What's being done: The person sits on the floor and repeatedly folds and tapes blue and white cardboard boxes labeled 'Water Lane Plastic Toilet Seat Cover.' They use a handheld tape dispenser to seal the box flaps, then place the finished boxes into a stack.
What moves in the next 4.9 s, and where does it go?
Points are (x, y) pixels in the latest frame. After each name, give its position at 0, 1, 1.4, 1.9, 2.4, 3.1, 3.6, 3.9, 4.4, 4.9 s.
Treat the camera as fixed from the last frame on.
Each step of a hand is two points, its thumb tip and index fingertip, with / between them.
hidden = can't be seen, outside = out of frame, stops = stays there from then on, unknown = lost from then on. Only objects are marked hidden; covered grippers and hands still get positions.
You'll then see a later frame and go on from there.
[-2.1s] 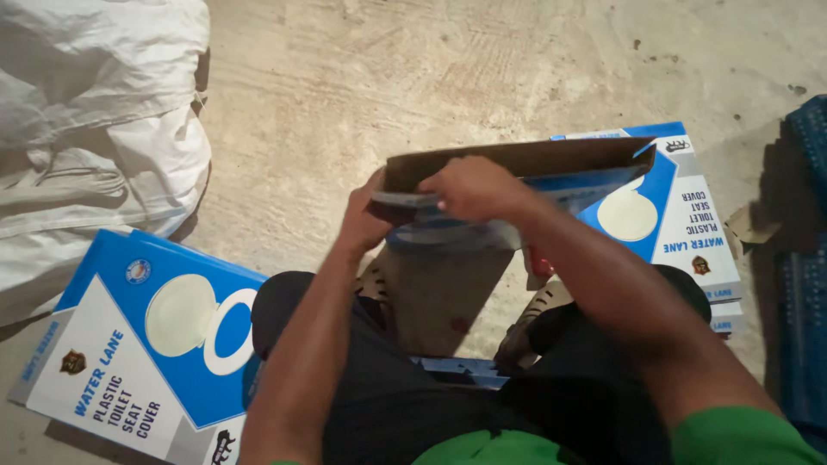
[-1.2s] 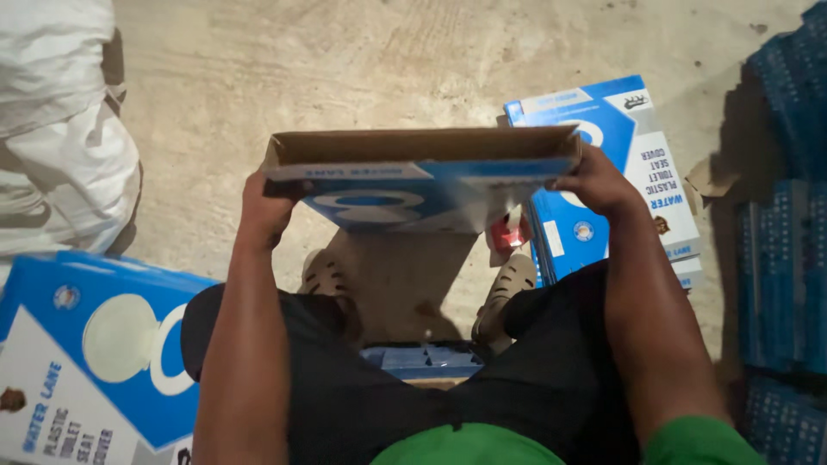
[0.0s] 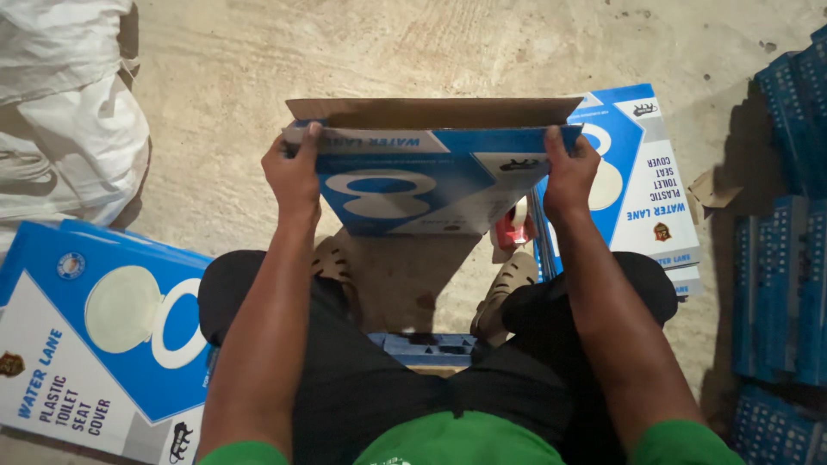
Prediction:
blue and white toilet seat cover box: (426, 171) (416, 182) (426, 187) (424, 187) (435, 179) (407, 151) (403, 156) (406, 155) (410, 156) (409, 162)
left hand: (316, 124)/(315, 125) (328, 155)/(311, 130) (374, 191)/(363, 114) (378, 199)/(410, 139) (459, 168)/(488, 141) (427, 155)/(454, 129) (426, 157)/(453, 129) (422, 158)/(452, 129) (418, 164)/(439, 138) (419, 167)/(437, 144)
right hand: (551, 129)/(554, 136) (474, 194)/(478, 143) (473, 186)/(458, 144) (507, 191)/(513, 135) (530, 155)/(542, 118) (512, 237)/(514, 239) (516, 241)/(518, 242) (517, 246)/(518, 248) (520, 257)/(522, 259) (523, 258)/(527, 262)

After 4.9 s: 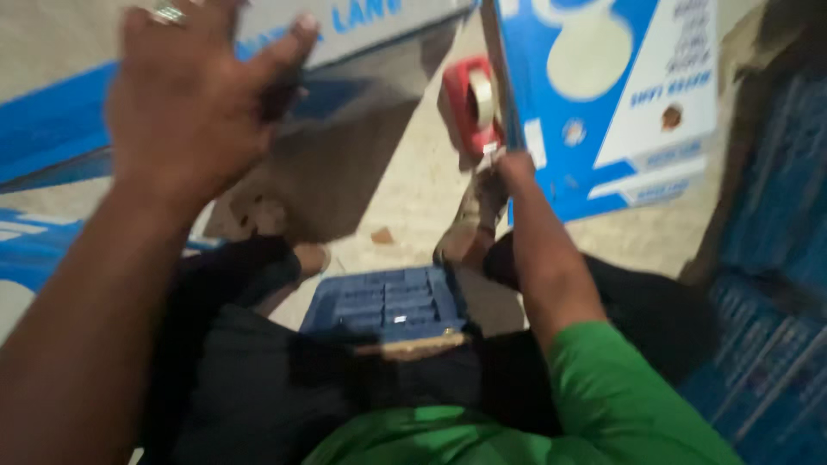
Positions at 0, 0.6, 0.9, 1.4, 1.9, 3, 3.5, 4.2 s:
blue and white toilet seat cover box: (258, 90) (239, 92) (242, 92) (259, 90) (272, 89) (274, 99) (283, 80) (295, 45)
left hand: (284, 92)/(301, 46) (294, 76)/(330, 22) (310, 72)/(345, 23) (324, 81)/(357, 35) (322, 89)/(364, 47) (328, 92)/(368, 46) (153, 142)/(138, 42) (180, 122)/(146, 96)
right hand: (493, 150)/(498, 154) (490, 154)/(489, 159) (487, 130)/(484, 134) (446, 28)/(446, 48) (438, 49)/outside outside (440, 16)/outside (488, 141)/(493, 132)

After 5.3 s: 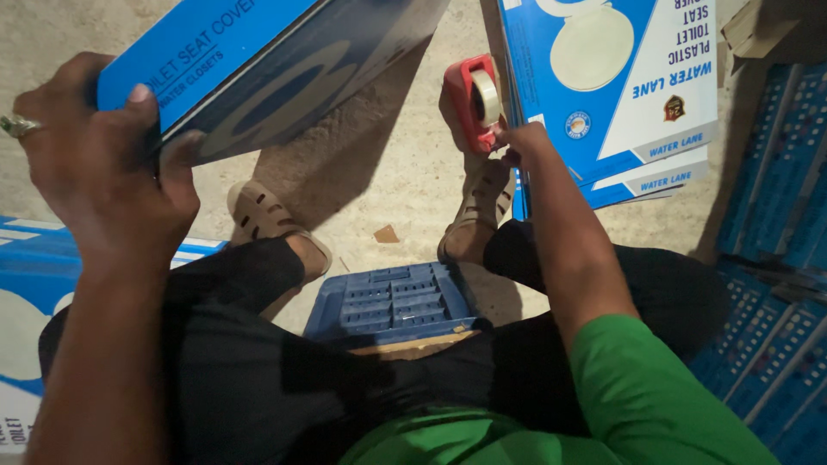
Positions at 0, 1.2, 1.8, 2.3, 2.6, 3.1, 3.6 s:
blue and white toilet seat cover box: (284, 67) outside outside outside outside outside outside
left hand: (172, 151)/(147, 118) (222, 112)/(174, 81) (254, 120)/(225, 88) (276, 109)/(201, 75) (275, 108)/(211, 81) (271, 122)/(218, 82) (339, 44)/outside
right hand: (489, 128)/(497, 136) (392, 142)/(397, 145) (276, 75)/(299, 76) (284, 47)/(342, 6) (326, 56)/(362, 14) outside (578, 112)/(581, 89)

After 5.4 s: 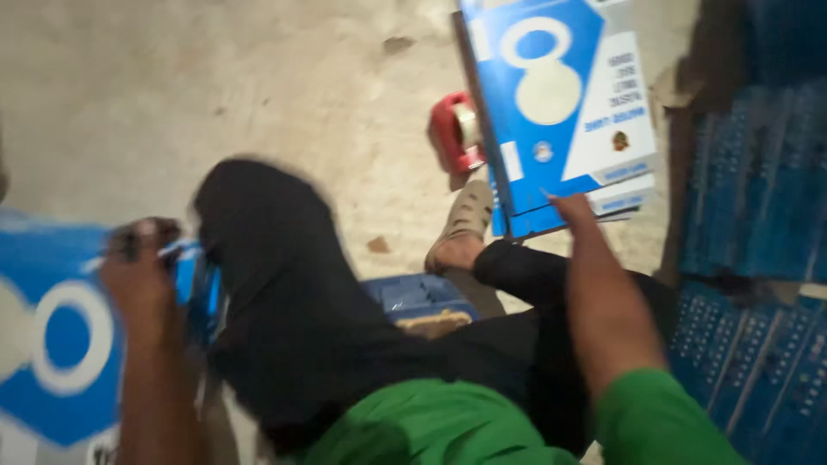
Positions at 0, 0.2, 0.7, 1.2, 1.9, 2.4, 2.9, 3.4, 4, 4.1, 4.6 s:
blue and white toilet seat cover box: (52, 329) (6, 303) stops
blue and white toilet seat cover box: (563, 93) (559, 96) (555, 102) (648, 20) outside (314, 110) (260, 43) (342, 70) (339, 84) stops
left hand: (162, 235)/(170, 233) (195, 198)/(170, 196) (96, 247)/(84, 247) (136, 218)/(120, 221) (222, 82)/(152, 31) outside/(47, 91) (194, 81)/(217, 18) (133, 62)/(34, 32) (151, 31)/(98, 33) (151, 33)/(93, 30) (172, 42)/(80, 28)
right hand: (535, 190)/(556, 208) (505, 191)/(553, 179) (508, 184)/(525, 163) (666, 106)/(682, 107) (662, 44)/(671, 25) (430, 218)/(428, 212) (434, 89)/outside (486, 49)/(514, 11) (387, 104)/(394, 26) (372, 106)/(375, 24) (346, 73)/(356, 52)

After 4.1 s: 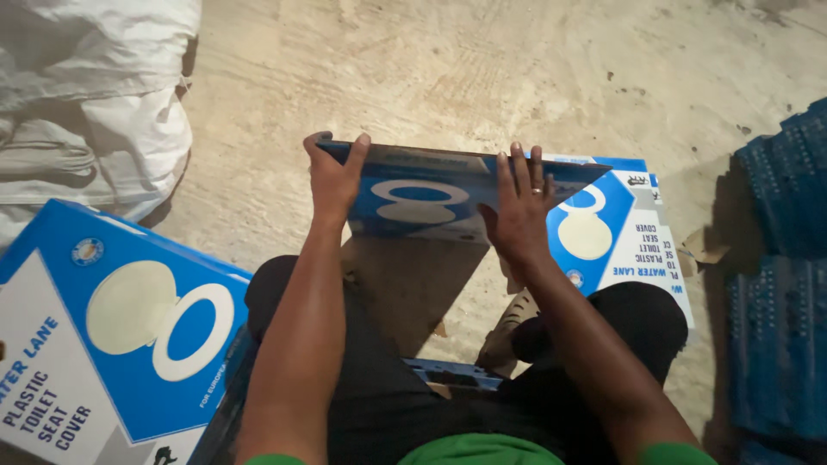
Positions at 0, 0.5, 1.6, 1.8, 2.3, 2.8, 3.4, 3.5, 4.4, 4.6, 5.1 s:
blue and white toilet seat cover box: (446, 191) (447, 192) (459, 194) (458, 193) (473, 197) (459, 197) (442, 193) (437, 192) (455, 184) (453, 183) (446, 189)
left hand: (367, 138)/(325, 132) (375, 145)/(319, 130) (400, 185)/(360, 137) (400, 185)/(353, 138) (396, 184)/(367, 147) (353, 188)/(355, 154) (349, 196)/(336, 172) (341, 194)/(335, 177) (367, 156)/(336, 143) (364, 146)/(335, 144) (357, 152)/(337, 146)
right hand: (484, 207)/(504, 157) (478, 182)/(491, 170) (429, 173)/(426, 154) (399, 180)/(387, 158) (396, 188)/(381, 168) (551, 184)/(622, 117) (549, 196)/(554, 163) (542, 187)/(556, 157) (571, 147)/(583, 147) (562, 149)/(591, 150) (561, 164)/(556, 159)

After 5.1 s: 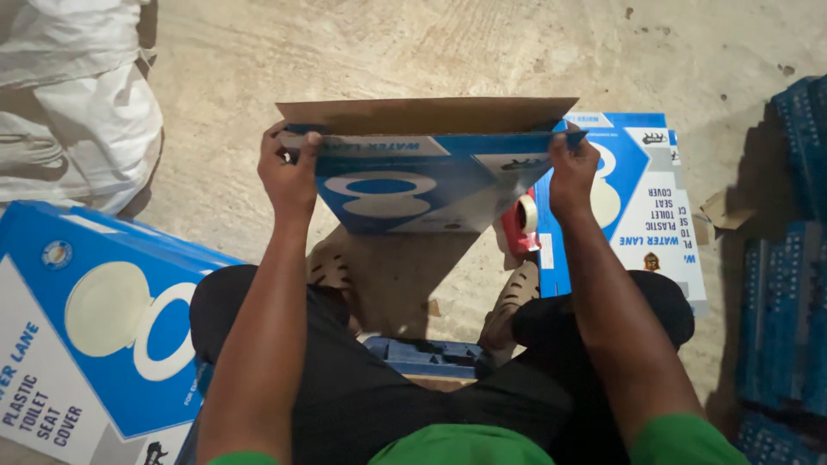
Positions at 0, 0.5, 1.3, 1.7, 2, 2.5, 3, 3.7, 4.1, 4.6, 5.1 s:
blue and white toilet seat cover box: (424, 168) (425, 174) (422, 182) (427, 186) (421, 169) (417, 166) (424, 172) (429, 173) stops
left hand: (318, 133)/(298, 125) (318, 145)/(286, 120) (397, 165)/(396, 130) (423, 190)/(439, 126) (446, 197)/(462, 126) (455, 174)/(483, 122) (443, 181)/(488, 142) (430, 192)/(476, 153) (441, 185)/(481, 150) stops
right hand: (556, 132)/(551, 125) (530, 136)/(563, 111) (452, 186)/(451, 128) (457, 195)/(457, 141) (534, 149)/(553, 120) (537, 134)/(544, 111) (534, 244)/(542, 241) (508, 246)/(513, 241) (517, 237)/(521, 241) (515, 242)/(518, 243) (511, 261)/(516, 266)

